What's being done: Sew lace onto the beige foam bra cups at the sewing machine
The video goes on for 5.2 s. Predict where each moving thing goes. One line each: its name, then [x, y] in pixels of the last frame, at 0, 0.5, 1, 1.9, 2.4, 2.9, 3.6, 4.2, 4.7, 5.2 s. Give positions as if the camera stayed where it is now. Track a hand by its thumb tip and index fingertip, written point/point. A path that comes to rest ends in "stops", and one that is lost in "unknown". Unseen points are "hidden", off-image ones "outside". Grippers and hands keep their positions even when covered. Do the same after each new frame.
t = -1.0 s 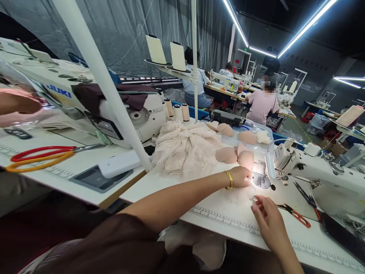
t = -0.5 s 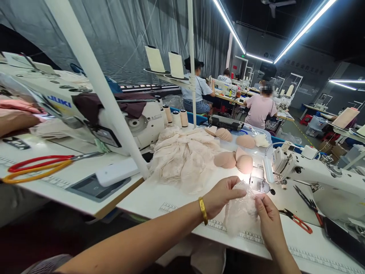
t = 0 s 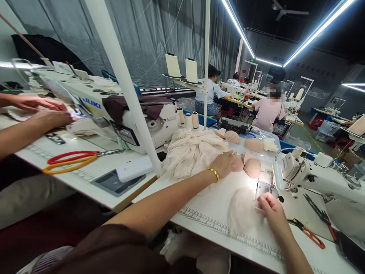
sheer cream lace piece: [244, 212] [246, 215] [242, 222] [258, 199] [257, 195] [261, 200] stops
beige foam bra cup: [236, 162] [247, 189] [244, 218] [260, 197] [261, 197] stops
orange-handled thread snips: [308, 233] [308, 233] [308, 233] [291, 219] [283, 212] [268, 209] [266, 207] [281, 211] [298, 216] [298, 216]
left hand: [235, 165]/[238, 163] [242, 175]/[241, 176] [256, 224]/[265, 209] [254, 200]/[248, 201] [257, 203]/[254, 205] [257, 203]/[252, 205] [256, 201]/[250, 201] [256, 204]/[251, 205] [259, 203]/[254, 204] [259, 202]/[257, 205]
right hand: [260, 196]/[260, 207] [272, 192]/[260, 196] [259, 208]/[257, 212] [286, 218]/[277, 214] [285, 212]/[284, 218] [274, 207]/[276, 213] [269, 206]/[271, 211] [270, 209]/[262, 204] stops

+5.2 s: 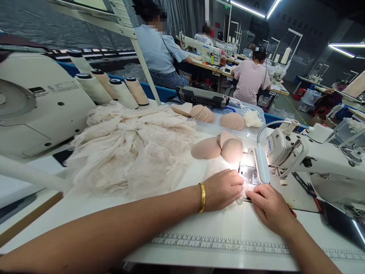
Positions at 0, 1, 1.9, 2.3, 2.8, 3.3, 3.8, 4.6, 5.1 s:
sheer cream lace piece: [244, 190] [246, 191] [246, 190] [246, 189] [229, 183] [233, 217] [235, 220] [239, 216] [243, 195]
beige foam bra cup: [245, 190] [246, 191] [247, 189] [247, 188] [233, 184] [233, 219] [237, 222] [240, 219] [243, 198]
left hand: [240, 193]/[239, 197] [242, 194]/[239, 194] [250, 182]/[250, 184] [250, 177]/[247, 178] [241, 253]/[249, 229] [222, 192]/[231, 196] [228, 199]/[234, 197] [241, 201]/[243, 196] [241, 233]/[250, 214]
right hand: [257, 198]/[246, 197] [257, 197]/[247, 194] [260, 187]/[253, 182] [261, 188]/[254, 185] [244, 192]/[248, 174] [244, 224]/[254, 196] [246, 224]/[254, 199] [263, 210]/[263, 198] [252, 215]/[250, 208]

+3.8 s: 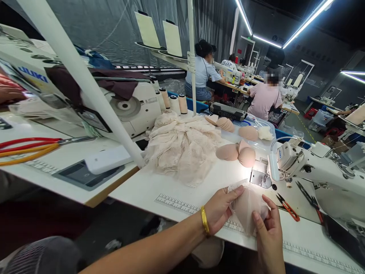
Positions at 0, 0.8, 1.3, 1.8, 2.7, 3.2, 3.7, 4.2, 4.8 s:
sheer cream lace piece: [248, 207] [251, 205] [256, 187] [256, 205] [260, 201] [259, 200] [257, 196] stops
beige foam bra cup: [249, 209] [251, 208] [256, 189] [260, 199] [263, 195] [263, 193] [259, 189] [259, 189] [261, 192]
left hand: [246, 186]/[248, 189] [255, 190]/[256, 190] [258, 201]/[262, 196] [242, 200]/[245, 204] [250, 200]/[249, 200] [251, 198]/[249, 198] [248, 191]/[248, 194] [249, 183]/[250, 187] [254, 181]/[251, 188]
right hand: [256, 211]/[263, 197] [270, 205]/[270, 198] [261, 207]/[259, 202] [270, 193]/[262, 194] [274, 192]/[265, 191] [274, 192]/[265, 191] [270, 195]/[261, 196] [270, 196]/[263, 199] [276, 193]/[268, 192]

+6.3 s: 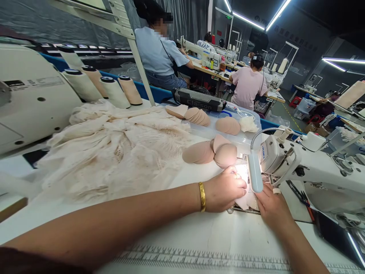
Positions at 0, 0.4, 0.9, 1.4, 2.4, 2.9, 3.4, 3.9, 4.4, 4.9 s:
sheer cream lace piece: [246, 198] [247, 197] [248, 195] [249, 195] [247, 190] [242, 189] [240, 168] stops
beige foam bra cup: [246, 198] [247, 197] [248, 195] [249, 195] [247, 190] [242, 189] [240, 168] stops
sheer cream lace piece: hidden hidden hidden hidden hidden hidden hidden [147, 179] [201, 233] [208, 240]
left hand: [231, 197]/[238, 198] [241, 190]/[243, 194] [245, 191]/[246, 192] [244, 190]/[242, 193] [237, 200]/[234, 206] [242, 189]/[239, 193] [232, 212]/[228, 207] [154, 200]/[163, 201] [186, 219]/[186, 207] [201, 222]/[210, 223]
right hand: [262, 195]/[250, 191] [262, 196]/[251, 189] [262, 195]/[251, 185] [265, 190]/[258, 186] [259, 202]/[252, 207] [259, 196]/[251, 196] [264, 197]/[260, 197] [245, 210]/[242, 210] [231, 222]/[223, 213] [210, 224]/[210, 208]

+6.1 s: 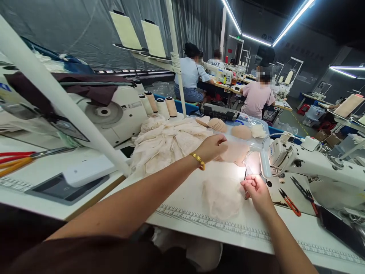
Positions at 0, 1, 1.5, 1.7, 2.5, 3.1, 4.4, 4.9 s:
orange-handled thread snips: [290, 203] [290, 203] [290, 203] [290, 203] [277, 196] [267, 195] [277, 196] [287, 200]
sheer cream lace piece: [224, 198] [222, 202] [239, 174] [248, 184] [250, 186] stops
beige foam bra cup: [233, 152] [219, 203] [239, 174] [248, 184] [250, 186] stops
left hand: [227, 147]/[226, 147] [226, 193]/[231, 175] [226, 178]/[226, 181] [237, 193]/[235, 197] [247, 193]/[244, 193] [248, 194]/[243, 194] [248, 191]/[242, 191] [248, 190]/[242, 190]
right hand: [245, 180]/[245, 180] [234, 189]/[237, 181] [253, 189]/[246, 184] [253, 189]/[253, 198] [280, 197]/[278, 199] [263, 197]/[268, 202] [276, 195]/[278, 194] [255, 196]/[251, 199]

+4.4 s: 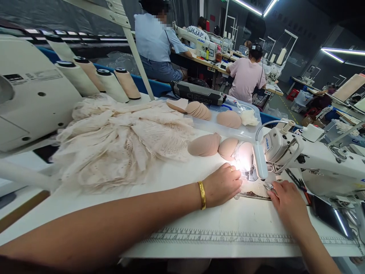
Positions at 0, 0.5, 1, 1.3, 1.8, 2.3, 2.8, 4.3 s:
orange-handled thread snips: [271, 190] [282, 194] stops
sheer cream lace piece: [241, 186] [242, 184] [243, 185] [244, 186] [244, 187] [241, 188] [243, 185] [244, 171]
beige foam bra cup: [241, 186] [242, 184] [243, 185] [244, 186] [244, 187] [242, 187] [244, 184] [244, 170]
left hand: [239, 188]/[233, 189] [239, 188]/[233, 188] [238, 182]/[231, 189] [238, 185]/[232, 189] [240, 189]/[234, 188] [243, 185]/[237, 181] [245, 179]/[243, 177] [239, 165]/[242, 170]
right hand: [270, 190]/[272, 187] [248, 194]/[243, 197] [252, 185]/[253, 195] [253, 187]/[253, 195] [252, 190]/[252, 198] [254, 186]/[248, 183] [255, 184]/[249, 180] [256, 185]/[249, 183]

